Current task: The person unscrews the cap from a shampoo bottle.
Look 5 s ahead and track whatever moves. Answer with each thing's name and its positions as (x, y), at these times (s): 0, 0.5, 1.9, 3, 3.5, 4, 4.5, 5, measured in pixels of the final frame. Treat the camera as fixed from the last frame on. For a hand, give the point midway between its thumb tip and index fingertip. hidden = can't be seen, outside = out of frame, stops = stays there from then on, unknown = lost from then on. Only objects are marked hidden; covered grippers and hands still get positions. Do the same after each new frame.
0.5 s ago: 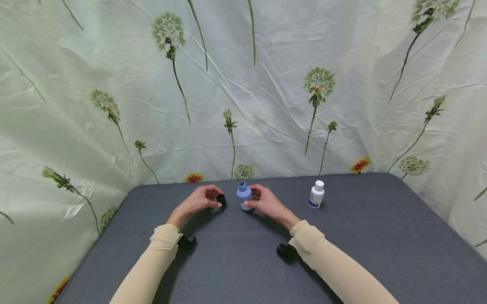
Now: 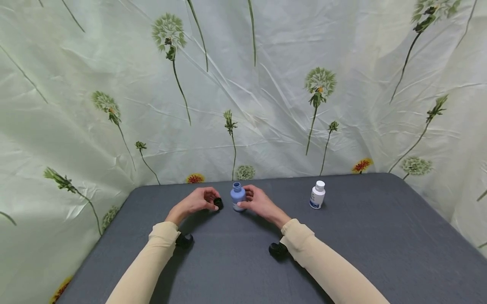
left hand: (216, 205) (216, 206) (214, 207) (250, 213) (266, 208) (278, 205) (290, 198) (300, 190)
right hand: (236, 197) (236, 198) (260, 205) (286, 216) (306, 215) (322, 210) (325, 199) (321, 196)

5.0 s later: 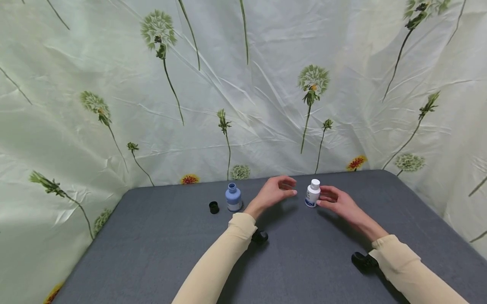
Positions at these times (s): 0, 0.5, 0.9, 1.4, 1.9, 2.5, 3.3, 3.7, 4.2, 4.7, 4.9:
white bottle with blue label: (313, 196) (313, 196) (313, 197) (312, 197) (310, 199) (303, 204) (287, 213) (282, 218) (277, 225) (269, 229) (269, 229)
white bottle cap: (315, 182) (315, 182) (315, 183) (315, 184) (312, 185) (303, 189) (285, 197) (279, 202) (273, 208) (266, 212) (265, 212)
left hand: (296, 188) (312, 185) (316, 185) (315, 186) (313, 186) (302, 190) (285, 199) (279, 204) (273, 210) (265, 214) (264, 214)
right hand: (316, 194) (314, 194) (313, 195) (312, 196) (310, 197) (301, 201) (284, 211) (279, 216) (273, 222) (265, 227) (264, 227)

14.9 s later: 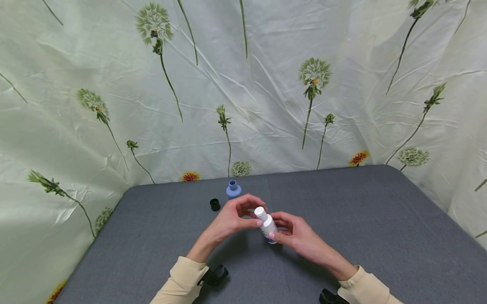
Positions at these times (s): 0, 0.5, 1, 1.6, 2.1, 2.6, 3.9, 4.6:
white bottle cap: (259, 212) (261, 212) (261, 212) (261, 211) (260, 211) (260, 211) (254, 205) (252, 206)
left hand: (262, 216) (262, 213) (262, 215) (263, 214) (262, 214) (263, 213) (258, 206) (255, 207)

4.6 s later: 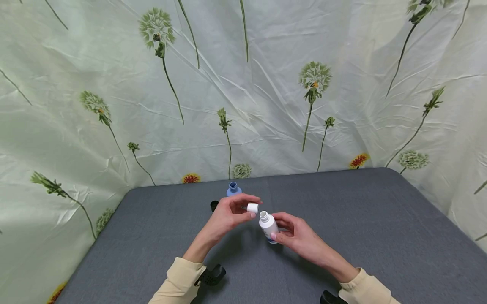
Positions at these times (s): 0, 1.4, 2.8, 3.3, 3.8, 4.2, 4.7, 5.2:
white bottle with blue label: (269, 228) (274, 225) (294, 216) (303, 211) (312, 206) (317, 202) (318, 196) (319, 190)
white bottle cap: (253, 208) (257, 212) (269, 214) (276, 209) (280, 205) (285, 201) (292, 200) (295, 198)
left hand: (256, 209) (258, 213) (270, 216) (277, 212) (281, 208) (286, 203) (293, 203) (295, 200)
right hand: (265, 227) (271, 226) (291, 217) (301, 211) (310, 205) (315, 200) (316, 194) (317, 189)

